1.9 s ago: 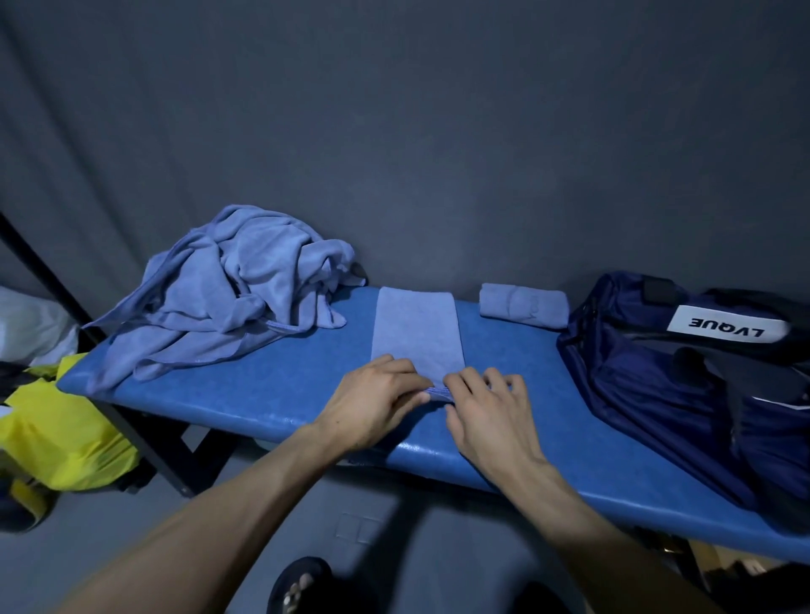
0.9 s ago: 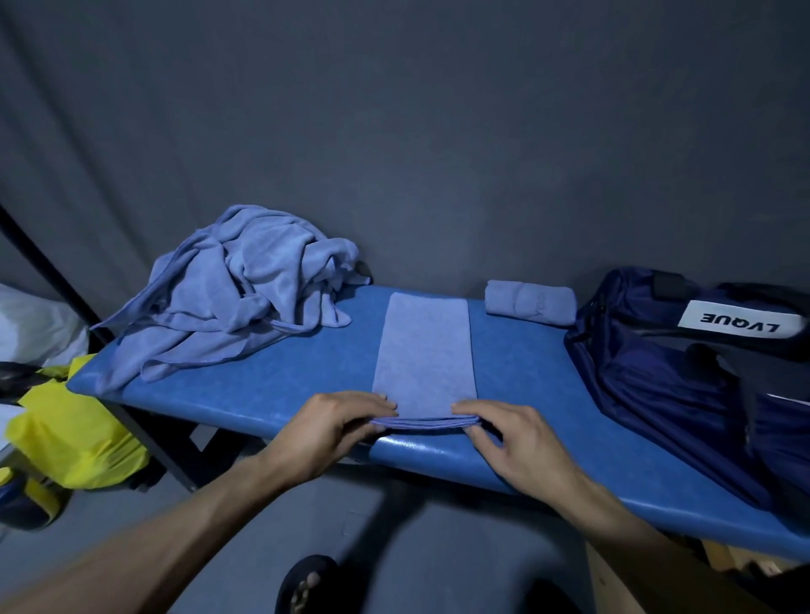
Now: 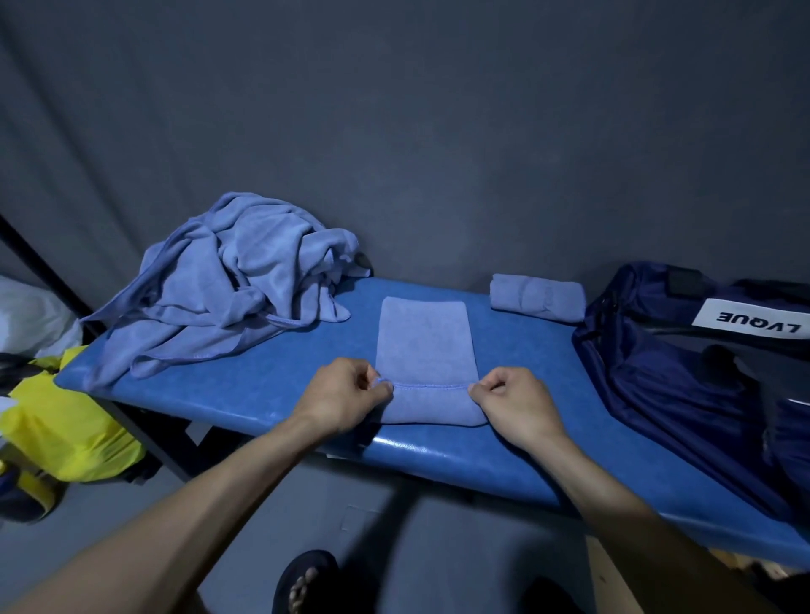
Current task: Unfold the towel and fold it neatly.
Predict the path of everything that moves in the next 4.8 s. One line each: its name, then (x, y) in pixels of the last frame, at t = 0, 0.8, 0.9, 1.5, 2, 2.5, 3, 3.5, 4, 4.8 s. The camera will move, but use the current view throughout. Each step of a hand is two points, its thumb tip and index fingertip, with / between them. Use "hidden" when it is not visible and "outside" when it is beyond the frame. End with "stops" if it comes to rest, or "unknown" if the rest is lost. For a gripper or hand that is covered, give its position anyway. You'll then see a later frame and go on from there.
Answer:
left hand: (388, 383)/(372, 394) (388, 417)/(394, 387) (379, 413)/(393, 387) (398, 418)/(389, 407) (394, 369)/(370, 400) (386, 368)/(361, 398) (387, 365)/(362, 399) (393, 378)/(395, 378) (394, 399)/(398, 374) (386, 341)/(362, 374)
right hand: (476, 386)/(481, 400) (455, 423)/(457, 398) (462, 426)/(456, 397) (474, 409)/(471, 401) (478, 366)/(501, 400) (470, 367)/(483, 371) (478, 368)/(483, 378) (466, 391)/(455, 382) (475, 407)/(461, 375) (470, 346)/(484, 373)

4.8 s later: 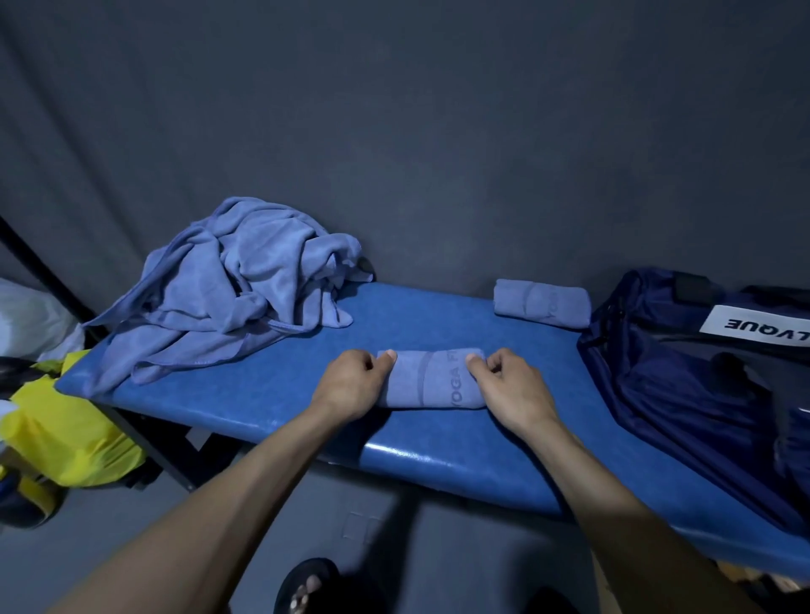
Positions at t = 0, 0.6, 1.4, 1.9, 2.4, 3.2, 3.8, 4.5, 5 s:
blue-purple towel: (432, 379) (432, 380) (482, 339) (507, 306) (550, 271) (544, 270) (550, 280) stops
blue-purple Yoga Fitness towel: hidden hidden hidden hidden hidden hidden hidden (237, 278) (218, 281)
left hand: (389, 348)/(365, 381) (386, 346)/(379, 364) (445, 304)/(446, 309) (478, 277)/(484, 298) (530, 244)/(507, 270) (519, 256)/(505, 262) (532, 286)/(529, 264) (295, 300)/(278, 293) (285, 283)/(285, 280)
right hand: (474, 353)/(488, 381) (470, 362)/(487, 379) (519, 313)/(499, 323) (542, 280)/(537, 298) (575, 278)/(592, 249) (547, 301)/(541, 262) (558, 312)/(566, 267) (474, 341)/(466, 295) (444, 348)/(436, 309)

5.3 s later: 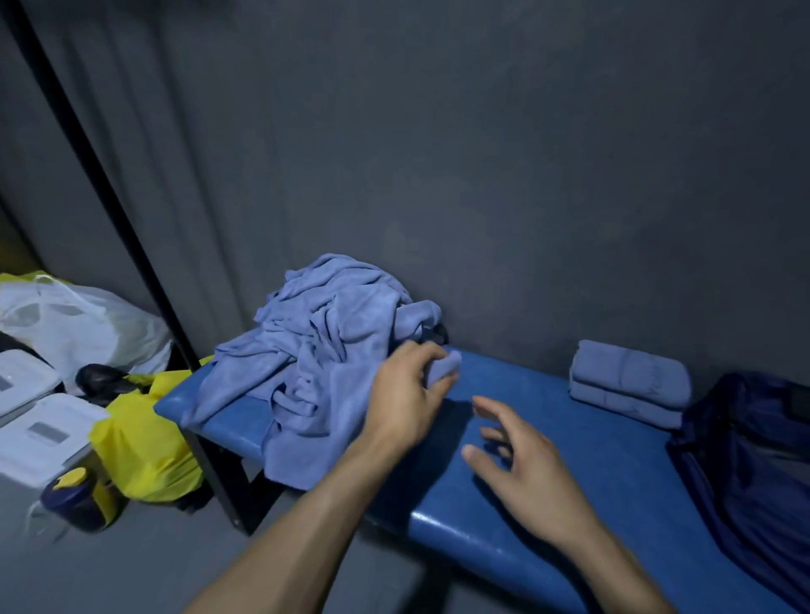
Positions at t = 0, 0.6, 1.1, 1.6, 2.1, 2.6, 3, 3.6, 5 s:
blue-purple Yoga Fitness towel: (335, 405) (526, 465) (524, 482) (546, 516) (629, 502) (528, 472) (523, 479) (522, 502) (561, 500)
left hand: (462, 360)/(452, 370) (497, 446)/(523, 385) (543, 378)/(533, 389) (569, 421)/(555, 418) (486, 444)/(482, 441) (465, 372)/(462, 396) (486, 397)/(501, 390) (542, 421)/(561, 390) (535, 381)/(541, 413)
right hand: (465, 450)/(469, 401) (597, 388)/(566, 391) (565, 410)/(572, 415) (599, 442)/(581, 439) (732, 410)/(780, 438) (691, 485)/(688, 491) (648, 496)/(664, 507) (597, 459)/(571, 432) (633, 411)/(628, 417)

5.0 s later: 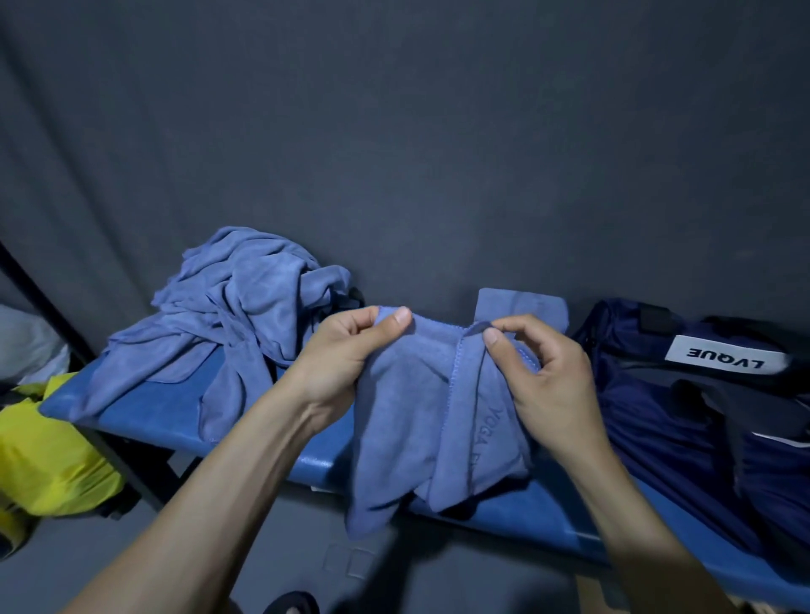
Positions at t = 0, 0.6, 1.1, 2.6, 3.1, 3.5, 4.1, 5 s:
blue-purple Yoga Fitness towel: (434, 418) (432, 424) (450, 433) (516, 389) (470, 382) (476, 382) (463, 388) (457, 386)
left hand: (408, 318)/(410, 344) (426, 319)/(427, 353) (447, 335)/(477, 341) (457, 417)/(444, 416) (366, 336)/(354, 354) (375, 348)/(364, 339) (349, 314)/(344, 317) (321, 306)/(311, 312)
right hand: (492, 333)/(488, 339) (447, 347)/(449, 357) (469, 325)/(476, 336) (583, 209)/(582, 223) (644, 253)/(638, 268) (650, 264)/(644, 274) (623, 292)/(618, 301) (621, 303)/(613, 300)

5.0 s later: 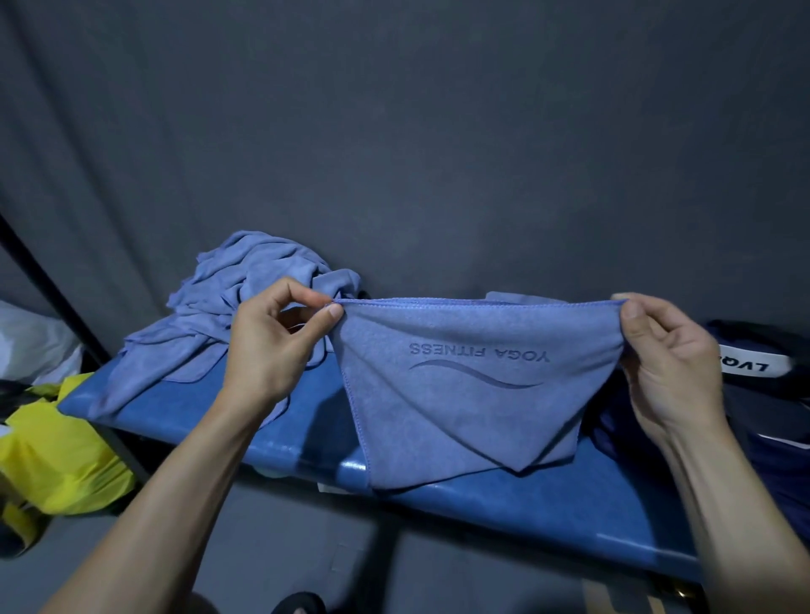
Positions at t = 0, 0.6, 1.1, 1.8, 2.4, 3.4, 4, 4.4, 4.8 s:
blue-purple Yoga Fitness towel: (468, 384) (472, 394) (534, 392) (454, 387) (447, 344) (436, 427) (441, 407) stops
left hand: (338, 307)/(328, 312) (342, 322)/(338, 300) (349, 331)/(351, 324) (335, 280)/(333, 280) (320, 243)/(316, 236) (332, 388)/(326, 390) (358, 356)/(354, 352) (490, 390)/(501, 352) (485, 414)/(486, 406)
right hand: (627, 305)/(620, 301) (630, 312)/(623, 317) (703, 265)/(694, 272) (608, 302)/(601, 317) (620, 271)/(606, 272) (543, 406)/(546, 418) (526, 364)/(530, 377) (484, 381)/(492, 380) (505, 375)/(516, 367)

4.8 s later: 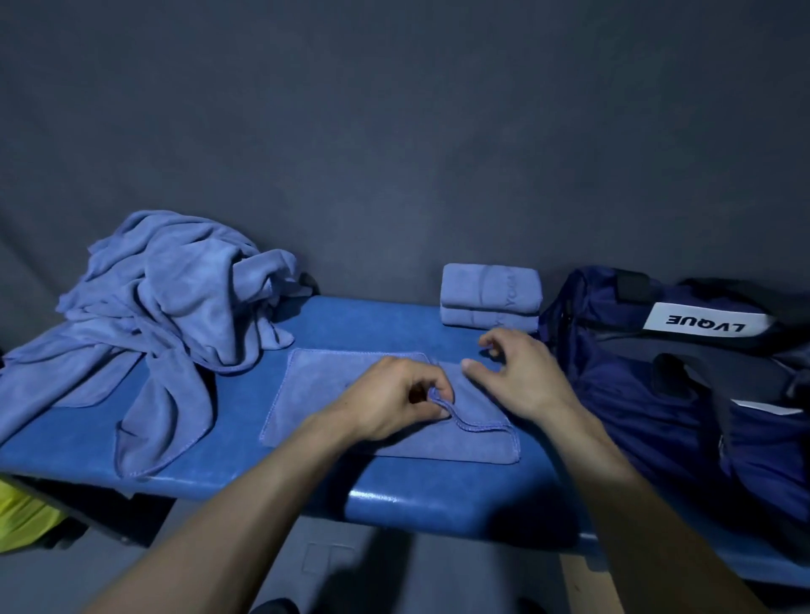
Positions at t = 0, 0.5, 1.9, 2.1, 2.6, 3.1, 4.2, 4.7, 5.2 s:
blue-purple Yoga Fitness towel: (392, 411) (391, 412) (396, 417) (399, 410) (395, 404) (397, 405) (396, 406) (397, 405) (401, 391)
left hand: (447, 411)/(447, 401) (453, 406)/(447, 398) (468, 375)/(462, 363) (429, 357)/(433, 347) (303, 343)/(309, 350) (304, 364)/(300, 370) (319, 359)/(309, 360) (312, 350)/(282, 371) (303, 342)/(303, 347)
right hand: (468, 361)/(480, 350) (487, 355)/(482, 354) (456, 379)/(468, 362) (487, 359)/(495, 369) (492, 352)/(493, 367) (483, 355)/(489, 365) (466, 368)/(478, 357) (469, 353)/(487, 367) (482, 341)/(499, 356)

